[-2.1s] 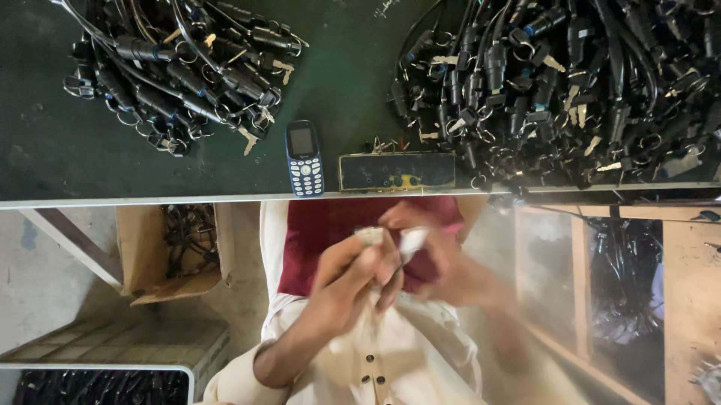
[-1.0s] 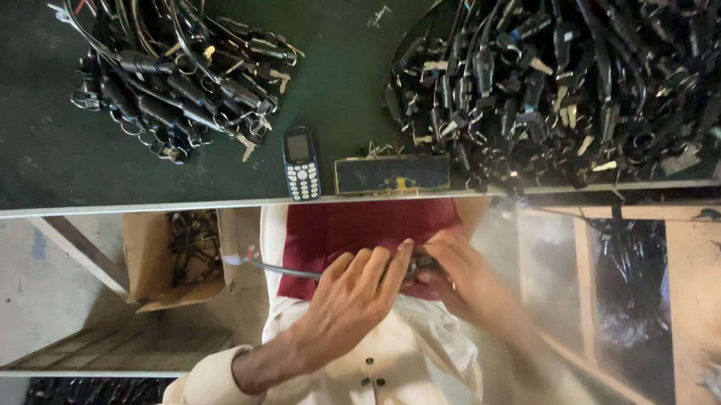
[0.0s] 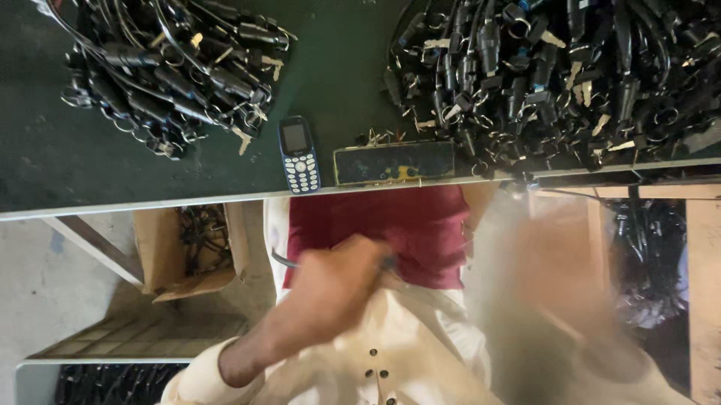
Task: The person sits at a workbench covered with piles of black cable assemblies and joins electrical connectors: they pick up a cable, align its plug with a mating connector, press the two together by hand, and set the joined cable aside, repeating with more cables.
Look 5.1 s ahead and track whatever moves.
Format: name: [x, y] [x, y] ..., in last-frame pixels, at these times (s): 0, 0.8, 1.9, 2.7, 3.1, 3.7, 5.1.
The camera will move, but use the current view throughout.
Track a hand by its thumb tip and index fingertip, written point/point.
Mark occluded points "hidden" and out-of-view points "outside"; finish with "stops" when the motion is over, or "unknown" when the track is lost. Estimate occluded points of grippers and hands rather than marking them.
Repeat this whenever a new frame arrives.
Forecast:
black ignition switch cable: [338, 268] [366, 262] [383, 276] [380, 306] [369, 292] [381, 294] [285, 21]
pair of keys on a ring: hidden [454, 249] [445, 272] [435, 285] [437, 288] [440, 293] [336, 63]
left hand: [390, 280]/[387, 258] [414, 291]/[412, 258] [407, 289]/[409, 262] [412, 316]/[421, 289] [404, 298]/[403, 273] [412, 310]/[414, 269] [409, 286]/[427, 269]
right hand: [530, 233]/[520, 219] [463, 256]/[461, 236] [429, 269]/[425, 256] [450, 287]/[439, 270] [688, 275]/[705, 237] [451, 296]/[448, 256] outside

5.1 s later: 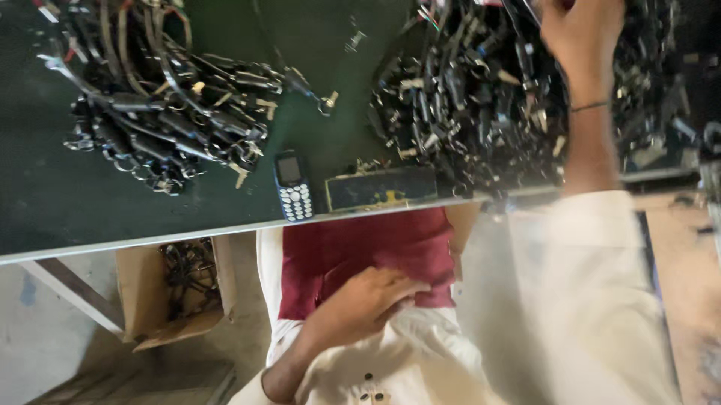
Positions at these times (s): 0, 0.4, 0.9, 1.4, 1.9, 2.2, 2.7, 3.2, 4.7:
black ignition switch cable: hidden [592, 1] [380, 204] [418, 231] [409, 259] [389, 259] [384, 262] [378, 273] [329, 296]
left hand: [405, 303]/[419, 285] [398, 288]/[411, 277] [403, 244]/[408, 230] [398, 259]/[406, 239] [402, 271]/[397, 260] [399, 267]/[387, 266] [397, 265]/[398, 260] [391, 263]/[395, 262] [384, 320]/[373, 269]
right hand: [540, 5]/[551, 12] [628, 1]/outside [405, 219]/[390, 209] [416, 225]/[392, 213] [387, 279]/[374, 233] [389, 289]/[384, 235] [406, 252]/[402, 240] [394, 256]/[399, 255] [391, 314]/[380, 271]

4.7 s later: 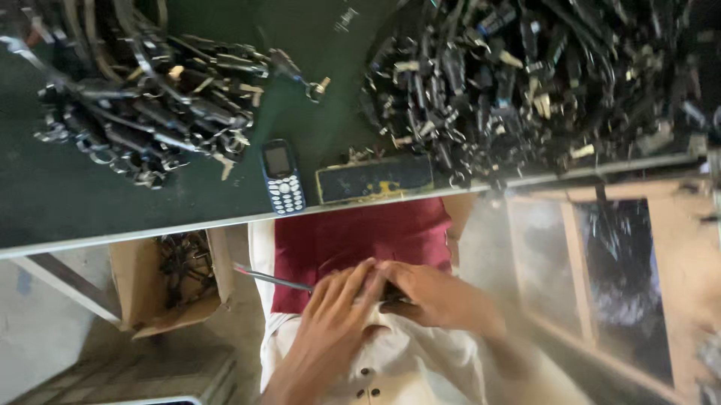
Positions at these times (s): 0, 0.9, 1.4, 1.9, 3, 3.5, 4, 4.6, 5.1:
black ignition switch cable: [321, 289] [326, 252] [364, 266] [373, 269] [304, 47] stops
black ignition switch cable: hidden hidden hidden hidden hidden outside [459, 78] [373, 228] [377, 261]
left hand: [377, 314]/[365, 263] [383, 267]/[376, 255] [385, 280]/[389, 254] [382, 286]/[382, 253] [377, 255]/[390, 233] [397, 280]/[408, 271] [367, 241]/[376, 217] [349, 161]/[375, 150] [366, 224]/[360, 187]
right hand: [385, 306]/[373, 263] [417, 247]/[414, 239] [581, 188]/[554, 166] [434, 273]/[414, 221] [533, 74]/[543, 64] [512, 18]/[527, 5] [452, 117]/[466, 86] [394, 249]/[386, 230] [399, 214]/[394, 205]

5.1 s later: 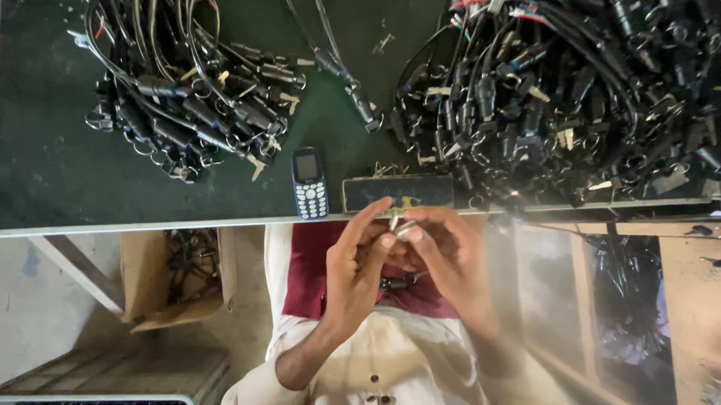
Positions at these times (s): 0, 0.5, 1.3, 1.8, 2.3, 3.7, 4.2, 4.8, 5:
black ignition switch cable: [394, 276] [396, 272] [402, 275] [395, 278] [405, 278] [359, 311] [367, 281] [385, 272] [387, 276]
pair of keys on a ring: hidden hidden hidden hidden hidden hidden hidden [451, 240] [435, 252]
left hand: [387, 238]/[385, 202] [404, 257]/[397, 214] [399, 251]/[406, 243] [393, 260]/[394, 254] [404, 258]/[406, 251] [290, 286]/[261, 257] [381, 290]/[376, 271] [403, 290]/[404, 259] [395, 296]/[398, 263]
right hand: [419, 232]/[415, 222] [446, 233]/[441, 229] [415, 240]/[404, 234] [391, 252]/[392, 253] [403, 248]/[405, 249] [394, 323]/[377, 284] [411, 290]/[412, 277] [458, 251]/[441, 213] [440, 260]/[426, 231]

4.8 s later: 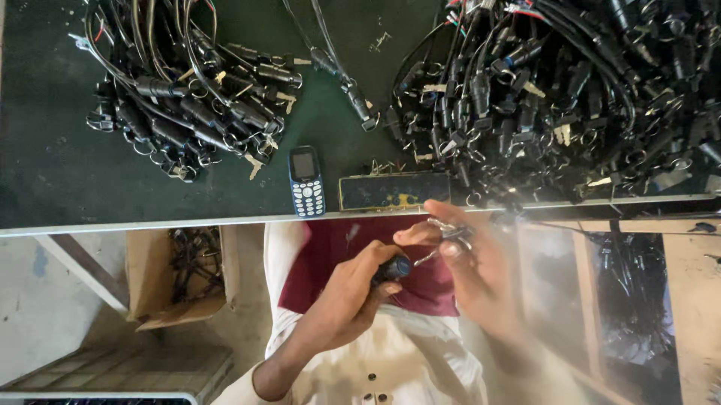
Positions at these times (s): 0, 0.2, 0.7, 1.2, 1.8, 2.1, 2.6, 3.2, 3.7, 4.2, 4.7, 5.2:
black ignition switch cable: [381, 268] [383, 272] [390, 287] [210, 103] [320, 71] stops
black ignition switch cable: hidden hidden hidden hidden hidden [599, 77] [493, 167] [383, 263] [382, 257] [381, 257] [387, 263] [341, 278]
pair of keys on a ring: [448, 236] [432, 248] [408, 275] [293, 281] [347, 124] stops
left hand: [400, 287]/[400, 255] [392, 292]/[394, 259] [396, 303]/[400, 269] [332, 251]/[339, 246] [410, 270]/[426, 247] [405, 288]/[416, 280] [397, 244]/[399, 213] [407, 260]/[400, 282] [390, 246]/[398, 248] [398, 256]/[401, 261] [389, 256]/[398, 263] [170, 253]/[199, 235]
right hand: [453, 246]/[437, 209] [436, 256]/[422, 227] [405, 276]/[387, 236] [489, 230]/[478, 198] [615, 78]/[627, 79] [603, 110]/[624, 94] [506, 197]/[479, 194] [411, 229]/[400, 230] [402, 247]/[394, 230] [402, 238]/[394, 235] [401, 256]/[393, 242] [402, 321]/[390, 292]

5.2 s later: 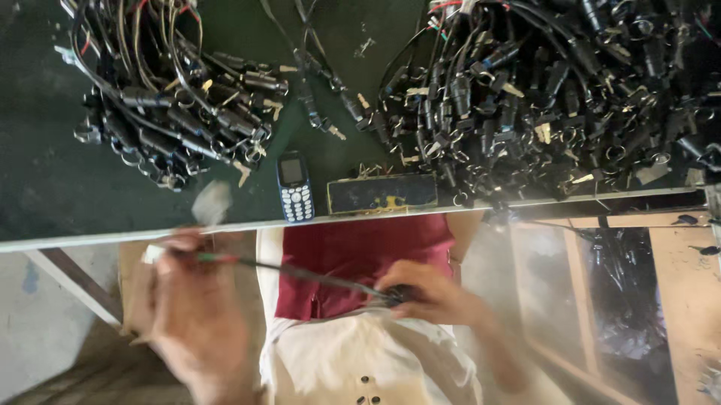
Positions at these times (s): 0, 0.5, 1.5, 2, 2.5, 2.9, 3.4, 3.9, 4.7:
black ignition switch cable: [332, 281] [361, 289] [367, 277] [372, 281] [358, 283] [269, 72] [305, 57] stops
black ignition switch cable: hidden hidden hidden hidden hidden hidden [586, 7] outside [380, 235]
pair of keys on a ring: hidden hidden [403, 250] [418, 258] [422, 255] [334, 165] [328, 114] stops
left hand: [160, 261]/[188, 242] [384, 299]/[395, 260] [374, 290]/[378, 257] [382, 294]/[389, 265] [399, 298]/[408, 263] [316, 156]/[332, 140] [377, 247]/[387, 228] [406, 284]/[414, 268] [383, 209]/[399, 203]
right hand: [394, 322]/[382, 293] [410, 293]/[402, 271] [408, 259]/[400, 209] [415, 266]/[405, 233] [423, 270]/[429, 227] [539, 246]/[553, 218] [576, 19]/[609, 8] outside [372, 275]/[371, 248]

